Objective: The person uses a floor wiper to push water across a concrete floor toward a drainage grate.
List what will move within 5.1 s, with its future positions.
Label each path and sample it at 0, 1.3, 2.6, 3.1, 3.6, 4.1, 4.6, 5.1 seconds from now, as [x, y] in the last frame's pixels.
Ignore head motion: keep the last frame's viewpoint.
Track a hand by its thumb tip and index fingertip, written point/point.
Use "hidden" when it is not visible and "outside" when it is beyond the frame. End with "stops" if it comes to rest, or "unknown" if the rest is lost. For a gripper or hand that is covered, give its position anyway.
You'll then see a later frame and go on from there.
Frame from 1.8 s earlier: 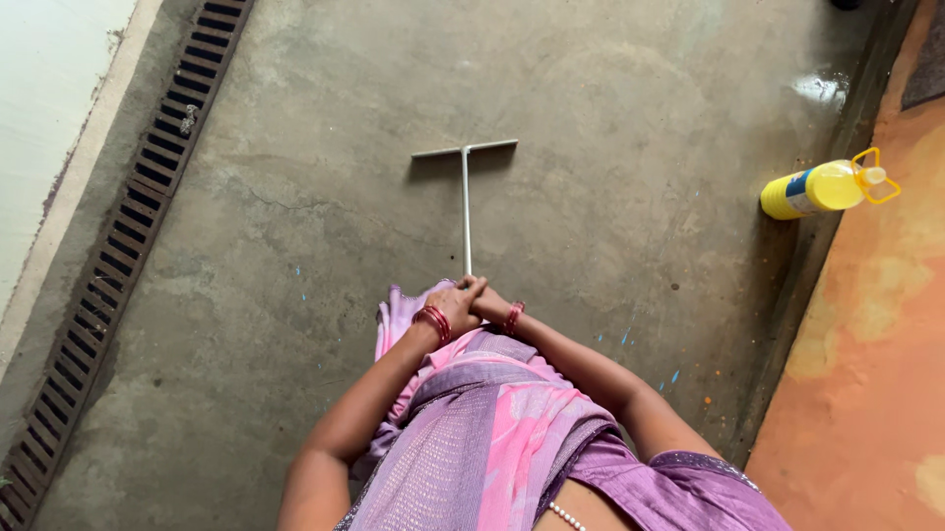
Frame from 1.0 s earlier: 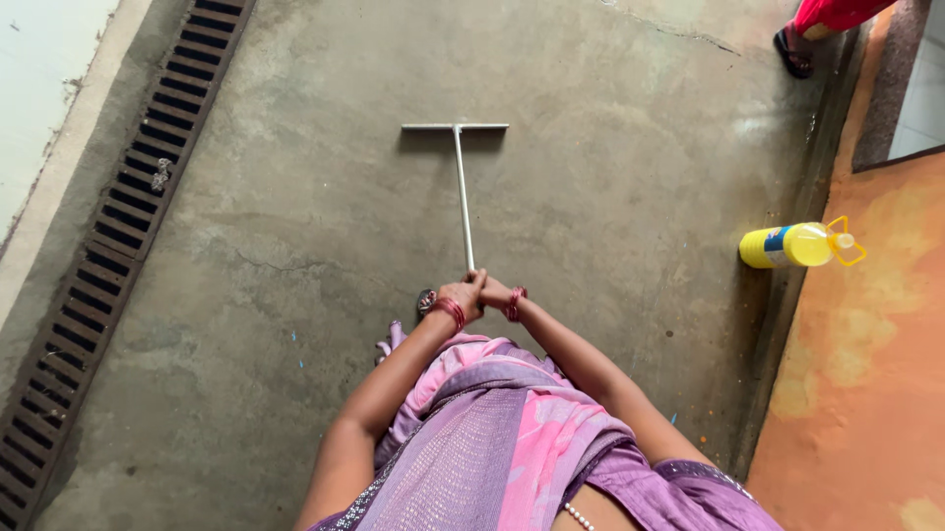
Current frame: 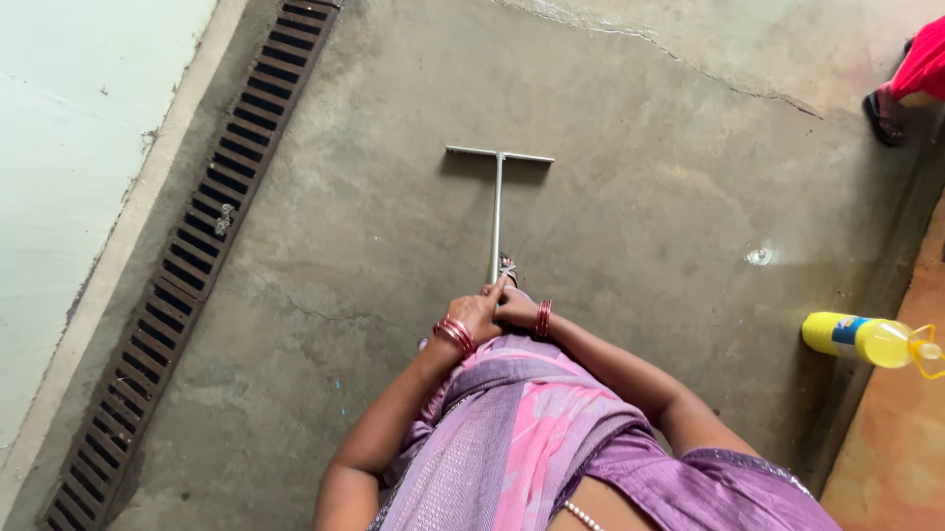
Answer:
long-handled T-shaped floor wiper: [498, 208] [449, 165] [454, 110] [467, 54] outside outside outside outside
left hand: [500, 326]/[504, 271] [435, 277]/[445, 239] [418, 225]/[430, 193] [429, 168]/[439, 128] [411, 92]/[424, 60] [400, 71]/[419, 40] [399, 29]/outside outside
right hand: [486, 314]/[479, 299] [424, 266]/[422, 261] [413, 225]/[412, 218] [418, 158]/[420, 156] [405, 85]/[406, 85] [392, 52]/[395, 56] [389, 10]/[394, 13] outside

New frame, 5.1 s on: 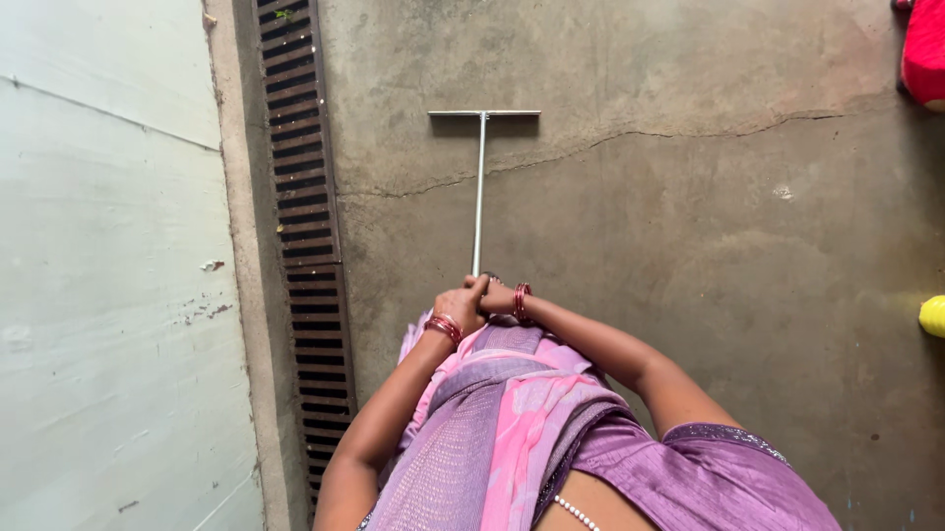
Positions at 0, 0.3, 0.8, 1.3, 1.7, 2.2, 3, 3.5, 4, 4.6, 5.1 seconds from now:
long-handled T-shaped floor wiper: [480, 178] [477, 123] [462, 70] [446, 39] [449, 6] outside outside outside outside outside outside
left hand: [479, 310]/[485, 276] [478, 255]/[476, 222] [462, 203]/[463, 173] [452, 175]/[452, 140] [441, 136]/[445, 107] [443, 34]/[449, 2] outside outside outside outside outside
right hand: [466, 300]/[462, 292] [457, 247]/[452, 240] [444, 191]/[441, 187] [429, 160]/[426, 155] [425, 126]/[423, 122] [423, 26]/[423, 24] outside outside outside outside outside

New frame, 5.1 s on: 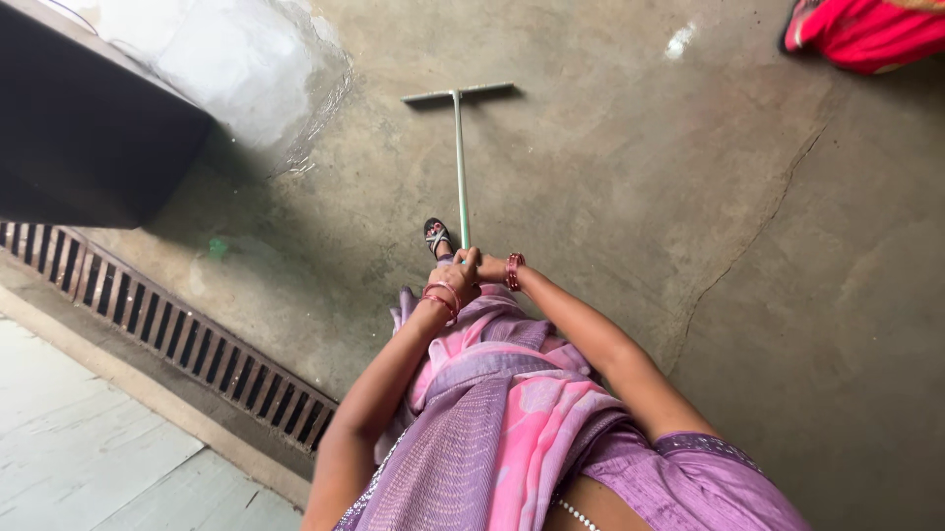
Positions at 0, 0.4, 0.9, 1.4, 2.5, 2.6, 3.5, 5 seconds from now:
long-handled T-shaped floor wiper: [461, 158] [434, 102] [418, 62] outside outside outside outside outside
left hand: [478, 289]/[474, 256] [462, 236]/[459, 200] [464, 191]/[454, 156] [467, 72]/[455, 41] outside outside outside outside
right hand: [458, 279]/[454, 271] [443, 222]/[441, 219] [443, 182]/[435, 174] [448, 84]/[443, 85] outside outside outside outside

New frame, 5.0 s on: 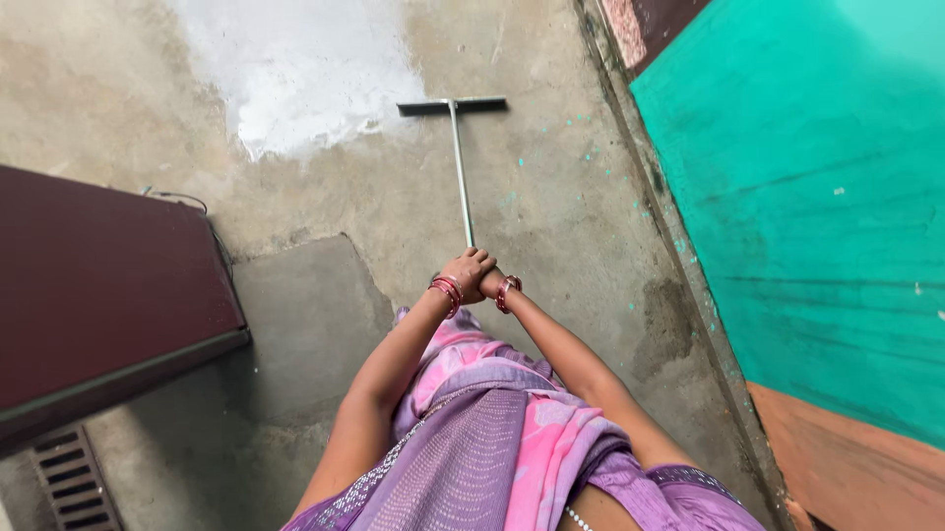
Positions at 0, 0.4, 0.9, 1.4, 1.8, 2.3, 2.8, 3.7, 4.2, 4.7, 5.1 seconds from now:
long-handled T-shaped floor wiper: [459, 162] [443, 160] [432, 133] [438, 62] [427, 12] outside outside outside outside outside outside
left hand: [483, 295]/[494, 268] [482, 291]/[490, 257] [479, 256]/[488, 220] [489, 173]/[495, 136] [478, 131]/[485, 96] [472, 105]/[481, 71] [431, 50]/[441, 17] outside outside outside outside
right hand: [464, 287]/[460, 280] [465, 281]/[461, 275] [461, 249]/[453, 235] [469, 186]/[457, 177] [449, 130]/[445, 126] [447, 109]/[441, 107] [412, 55]/[406, 56] outside outside outside outside

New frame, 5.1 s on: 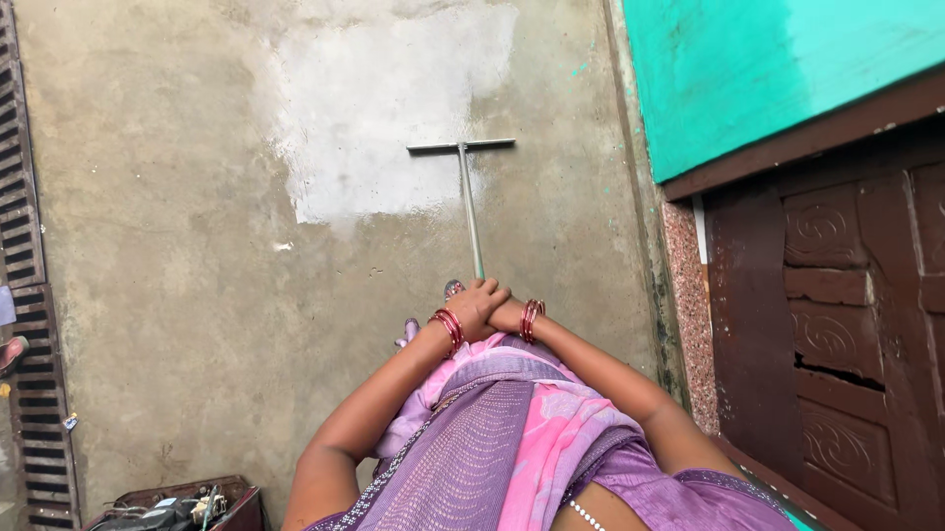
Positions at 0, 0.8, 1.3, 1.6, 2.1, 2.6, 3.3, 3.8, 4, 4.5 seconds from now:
long-handled T-shaped floor wiper: [470, 201] [460, 79] [472, 26] [466, 7] outside outside outside outside outside outside
left hand: [492, 327]/[507, 293] [483, 208]/[494, 176] [507, 144]/[514, 106] [491, 134]/[500, 90] [501, 89]/[508, 53] [465, 29]/outside outside outside outside outside
right hand: [474, 317]/[468, 310] [463, 208]/[460, 204] [482, 157]/[479, 157] [467, 138]/[463, 133] [475, 104]/[471, 99] [444, 52]/[442, 49] [449, 19]/[451, 11] outside outside outside

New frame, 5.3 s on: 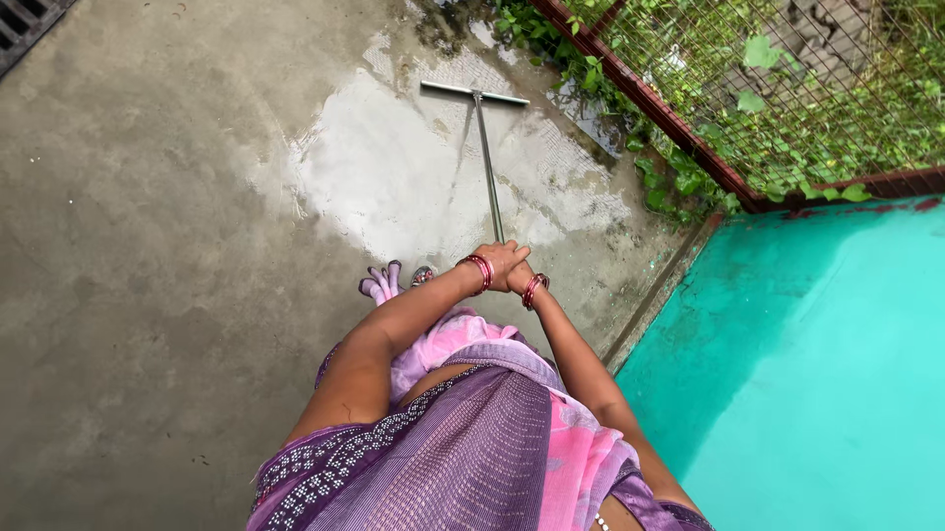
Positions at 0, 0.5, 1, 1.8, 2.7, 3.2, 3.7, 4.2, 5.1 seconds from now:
long-handled T-shaped floor wiper: [487, 155] [411, 124] [407, 112] [314, 48] outside outside [133, 26] [52, 74] outside
left hand: [511, 292]/[524, 259] [498, 244]/[499, 206] [523, 186]/[505, 146] [461, 95]/[441, 65] outside outside outside outside outside/[36, 8]
right hand: [486, 271]/[481, 256] [472, 234]/[466, 225] [481, 189]/[461, 180] [429, 109]/[419, 108] [338, 24]/[335, 25] outside outside/[252, 6] [196, 27]/[188, 42] [98, 69]/[101, 87]

